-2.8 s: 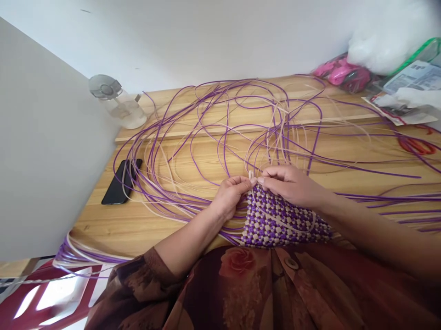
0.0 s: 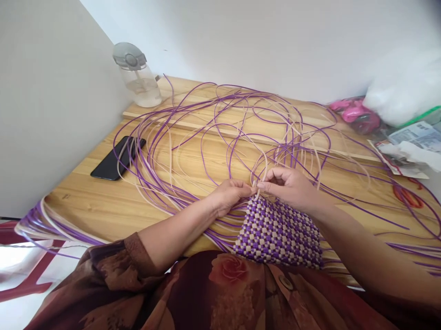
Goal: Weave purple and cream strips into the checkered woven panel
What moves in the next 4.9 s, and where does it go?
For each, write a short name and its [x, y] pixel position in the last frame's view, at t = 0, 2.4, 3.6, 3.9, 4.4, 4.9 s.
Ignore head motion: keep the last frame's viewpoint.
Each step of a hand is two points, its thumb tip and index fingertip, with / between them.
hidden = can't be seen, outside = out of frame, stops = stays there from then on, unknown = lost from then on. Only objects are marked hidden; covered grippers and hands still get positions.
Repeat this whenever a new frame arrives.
cream weaving strip: [265, 168] [253, 177] [234, 171] [240, 167] [244, 155] [256, 190]
left hand: [261, 190]/[253, 195] [263, 193]/[252, 194] [263, 194]/[255, 194] [262, 194]/[256, 195] [260, 189]/[255, 184] [258, 190]/[249, 192]
right hand: [258, 183]/[264, 186] [252, 175]/[257, 177] [249, 182]/[249, 184] [254, 180]/[252, 186] [238, 183]/[235, 188] [258, 199]/[259, 199]

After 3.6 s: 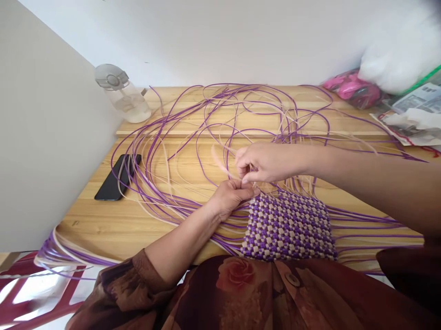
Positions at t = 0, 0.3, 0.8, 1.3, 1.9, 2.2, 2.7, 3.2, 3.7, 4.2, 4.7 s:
purple and cream checkered woven panel: [289, 226] [289, 227] [288, 224] [284, 234] [271, 234] [275, 233] [281, 225] [289, 230] [289, 229] [274, 231] [268, 228]
cream weaving strip: [231, 172] [236, 167] [238, 155] [255, 189] [259, 200] [258, 203] [256, 203] [258, 197] [236, 184] [197, 141] [233, 179]
left hand: [263, 191]/[256, 192] [262, 192]/[257, 193] [259, 187]/[254, 182] [257, 188]/[249, 191] [258, 192]/[250, 194] [257, 189]/[249, 193] [262, 190]/[253, 194] [261, 189]/[253, 194] [221, 155]/[225, 162] [189, 155]/[185, 152] [230, 162]/[226, 168]
right hand: [247, 181]/[248, 184] [251, 179]/[250, 185] [237, 183]/[235, 189] [257, 198]/[259, 197] [267, 216]/[269, 216] [265, 220]/[268, 225] [259, 216]/[265, 223] [251, 172]/[258, 178] [287, 165]/[286, 171] [287, 231]/[281, 218] [289, 224]/[281, 216]

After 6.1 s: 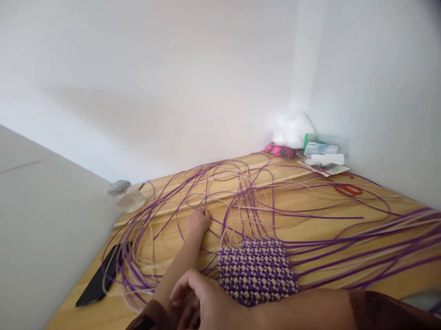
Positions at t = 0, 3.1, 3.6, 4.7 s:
purple and cream checkered woven panel: [256, 270] [256, 270] [248, 282] [245, 285]
left hand: [206, 210]/[204, 216] [204, 210]/[202, 218] [206, 209]/[203, 218] [229, 247]/[227, 253]

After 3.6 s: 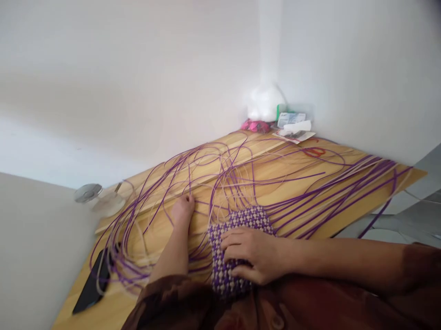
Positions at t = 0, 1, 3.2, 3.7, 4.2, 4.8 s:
bunch of purple and cream strips: hidden [210, 202] [206, 144] [204, 201] [198, 206] [202, 203]
left hand: [192, 195]/[192, 204] [217, 223]/[218, 228] [220, 226]/[220, 227] [214, 222]/[219, 229] [209, 223]/[211, 246] [209, 217]/[220, 229]
right hand: [231, 277]/[222, 264] [232, 278]/[224, 279] unknown

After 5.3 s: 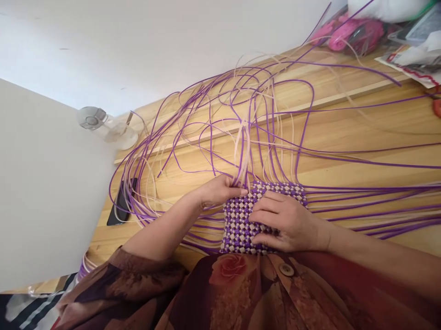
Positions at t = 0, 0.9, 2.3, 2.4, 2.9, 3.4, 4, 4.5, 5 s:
purple and cream checkered woven panel: [256, 220] [255, 225] [259, 226] [260, 229] [262, 225] stops
cream weaving strip: hidden hidden [257, 187] [257, 189] [258, 216] [259, 222] stops
bunch of purple and cream strips: [243, 158] [239, 162] [231, 164] [231, 163] [230, 160] [233, 160] stops
right hand: [255, 240]/[253, 224] [255, 222]/[252, 216] [263, 192]/[248, 183] [257, 196]/[247, 181] [248, 188]/[245, 185] [249, 186]/[250, 186] [242, 178]/[247, 179] [252, 183]/[244, 184] [245, 180]/[246, 177]

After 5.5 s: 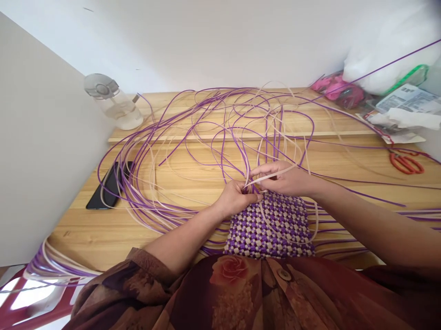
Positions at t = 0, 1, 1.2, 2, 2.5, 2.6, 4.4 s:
cream weaving strip: [265, 218] [267, 217] [268, 219] [269, 216] [272, 214] [272, 214] [276, 217]
purple weaving strip: hidden hidden [263, 188] [265, 193] [271, 196] [271, 195] [294, 188]
left hand: [265, 197]/[256, 201] [268, 196]/[258, 199] [267, 196]/[260, 197] [266, 202]/[265, 197] stops
right hand: [260, 183]/[251, 184] [265, 183]/[260, 184] [271, 189]/[265, 190] [275, 200]/[266, 199] [276, 199]/[270, 201] [274, 196]/[271, 200] [314, 192]/[317, 193]

